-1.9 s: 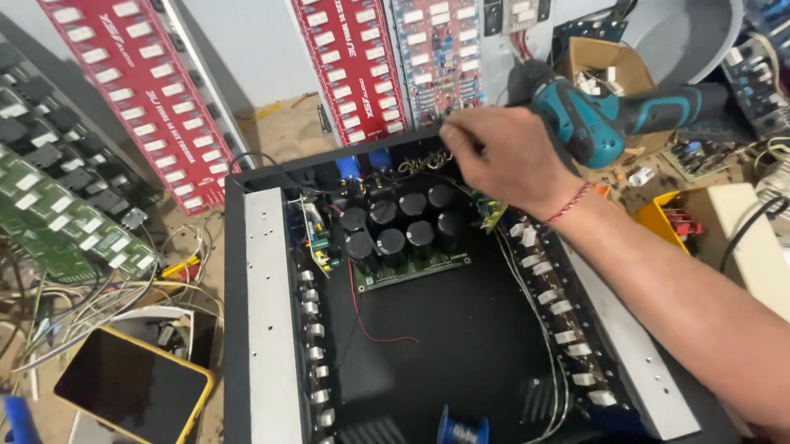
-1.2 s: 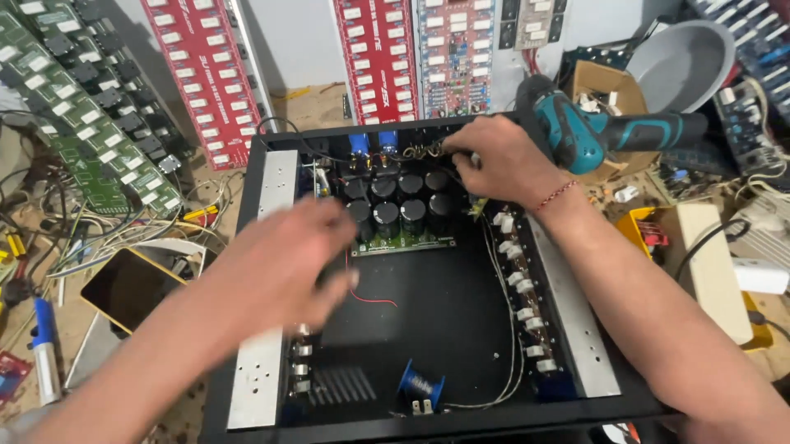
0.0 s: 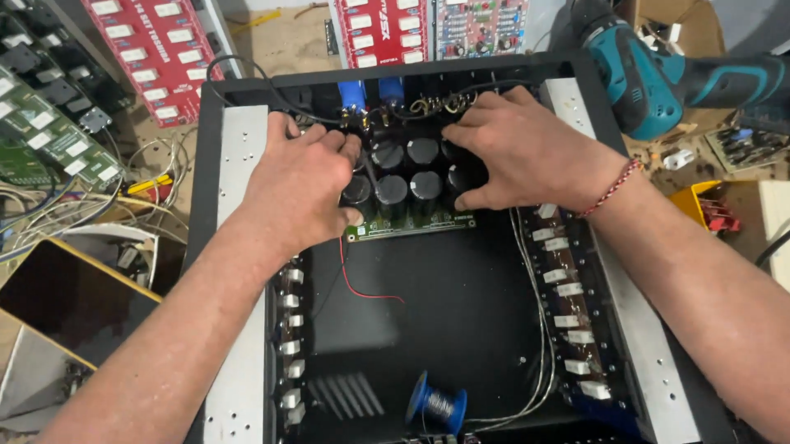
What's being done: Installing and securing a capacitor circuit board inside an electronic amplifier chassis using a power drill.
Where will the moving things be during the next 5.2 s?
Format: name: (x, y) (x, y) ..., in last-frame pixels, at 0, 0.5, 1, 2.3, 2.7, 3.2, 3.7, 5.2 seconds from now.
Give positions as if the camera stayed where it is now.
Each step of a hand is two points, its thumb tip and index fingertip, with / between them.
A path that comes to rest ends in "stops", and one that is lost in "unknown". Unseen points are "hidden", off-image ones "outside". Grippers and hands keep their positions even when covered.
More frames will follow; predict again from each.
left hand: (351, 221)/(347, 146) (358, 222)/(343, 157) (357, 223)/(350, 144) (365, 217)/(346, 148) (365, 217)/(347, 147) (368, 225)/(344, 158) (368, 222)/(347, 150) (337, 205)/(344, 179)
right hand: (462, 210)/(453, 142) (464, 210)/(450, 132) (464, 212)/(451, 131) (469, 207)/(447, 132) (469, 205)/(448, 131) (525, 110)/(482, 87) (484, 103)/(479, 95) (494, 167)/(484, 59)

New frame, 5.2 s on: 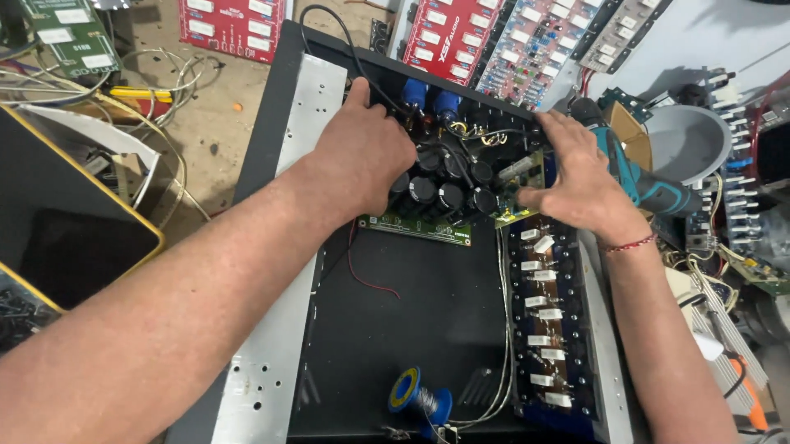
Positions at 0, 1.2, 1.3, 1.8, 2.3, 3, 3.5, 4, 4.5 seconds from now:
green circuit board with eight black capacitors: (423, 195) (421, 193) (420, 192) (420, 192) (423, 192) (425, 191) (448, 192) stops
left hand: (374, 188)/(383, 166) (374, 192)/(380, 158) (373, 189)/(379, 160) (374, 190)/(380, 160) (374, 191)/(375, 171) (376, 206)/(390, 139) (426, 227)/(420, 166) (576, 179)/(560, 165) (559, 214)/(558, 187)
right hand: (522, 199)/(536, 112) (517, 222)/(532, 112) (517, 222)/(531, 112) (514, 223)/(530, 117) (534, 215)/(552, 113) (574, 148)/(586, 129) (582, 145)/(582, 131) (588, 150)/(585, 132) (588, 152)/(588, 132)

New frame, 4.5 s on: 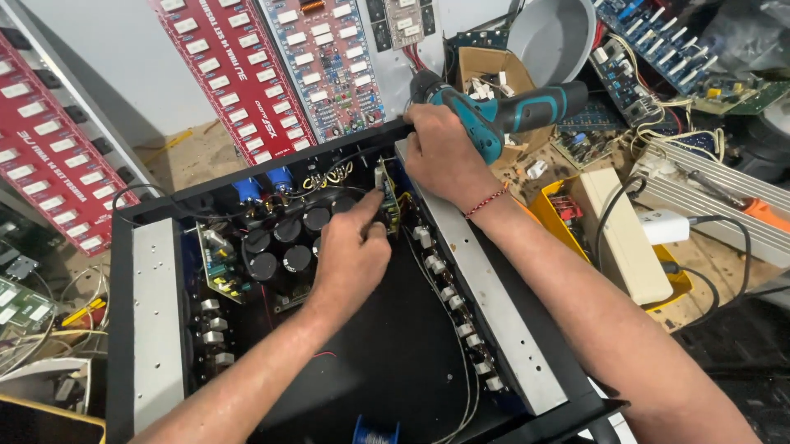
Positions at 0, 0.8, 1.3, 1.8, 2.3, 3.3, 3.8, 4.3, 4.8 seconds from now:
green circuit board with eight black capacitors: (311, 252) (311, 252) (311, 252) (311, 252) (311, 252) (301, 250) (303, 251) (300, 253) (294, 259)
left hand: (382, 225)/(387, 193) (394, 255)/(385, 196) (393, 255)/(380, 193) (360, 227)/(365, 195) (255, 228)/(256, 198) (307, 264)/(282, 218) (306, 267)/(278, 217) (305, 272)/(278, 217) (281, 285)/(263, 248)
right hand: (415, 135)/(406, 118) (417, 132)/(404, 117) (399, 143)/(382, 140) (396, 141)/(383, 143) (377, 219)/(356, 148) outside/(277, 364) unknown

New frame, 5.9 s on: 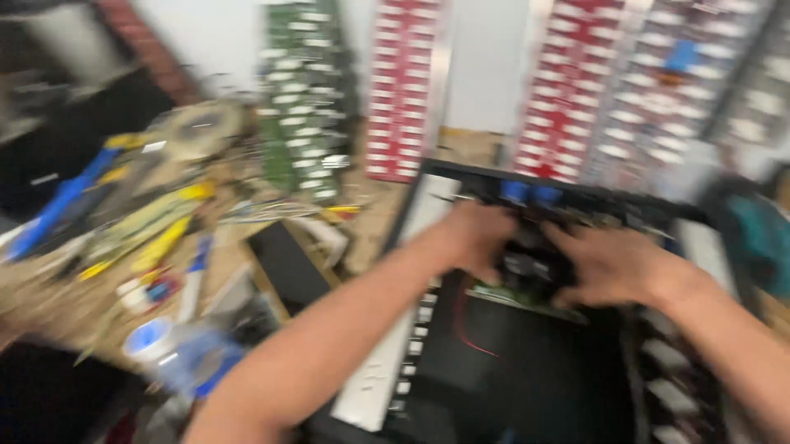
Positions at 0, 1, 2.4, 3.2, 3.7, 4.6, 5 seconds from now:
left hand: (500, 287)/(525, 251) (483, 272)/(505, 233) (487, 274)/(509, 225) (485, 275)/(500, 236) stops
right hand: (564, 304)/(556, 222) (584, 307)/(555, 224) (577, 300)/(565, 227) (575, 297)/(562, 227) (565, 301)/(563, 228) (575, 294)/(562, 230) (577, 290)/(564, 227)

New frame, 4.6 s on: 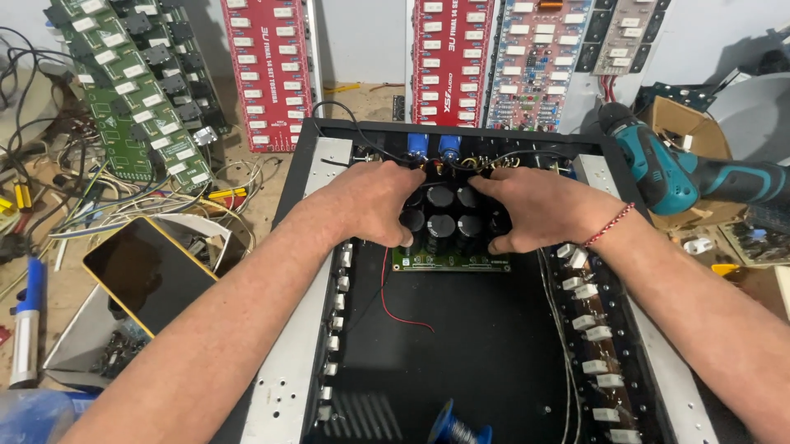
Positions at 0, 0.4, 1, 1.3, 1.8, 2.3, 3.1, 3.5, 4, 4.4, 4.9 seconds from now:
left hand: (403, 241)/(411, 198) (401, 244)/(411, 202) (390, 237)/(412, 194) (396, 241)/(415, 196) (399, 239)/(416, 194) (398, 236)/(417, 178) (404, 239)/(417, 175) (402, 237)/(417, 174) (399, 233)/(417, 172) (399, 233)/(418, 175) (401, 240)/(416, 181)
right hand: (493, 246)/(472, 181) (494, 242)/(473, 177) (489, 248)/(468, 176) (495, 247)/(475, 180) (491, 250)/(476, 183) (497, 248)/(483, 188) (497, 245)/(491, 193) (494, 246)/(489, 190) (494, 247)/(486, 188) (490, 248)/(481, 185) (498, 248)/(481, 183)

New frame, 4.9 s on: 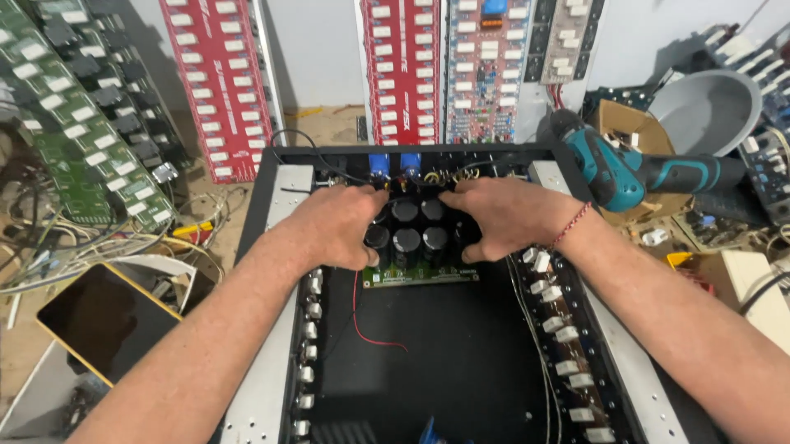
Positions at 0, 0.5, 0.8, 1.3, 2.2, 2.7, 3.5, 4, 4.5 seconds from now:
left hand: (369, 260)/(379, 199) (370, 261)/(380, 202) (370, 261)/(380, 202) (368, 262)/(378, 201) (369, 262)/(380, 201) (368, 262)/(364, 202) (368, 263)/(363, 208) (366, 258)/(361, 210) (370, 237)/(367, 198)
right hand: (464, 258)/(443, 196) (466, 257)/(443, 198) (464, 256)/(443, 197) (466, 257)/(443, 199) (480, 164)/(456, 169) (470, 196)/(458, 183) (461, 254)/(454, 206) (460, 257)/(451, 206) (445, 259)/(444, 197)

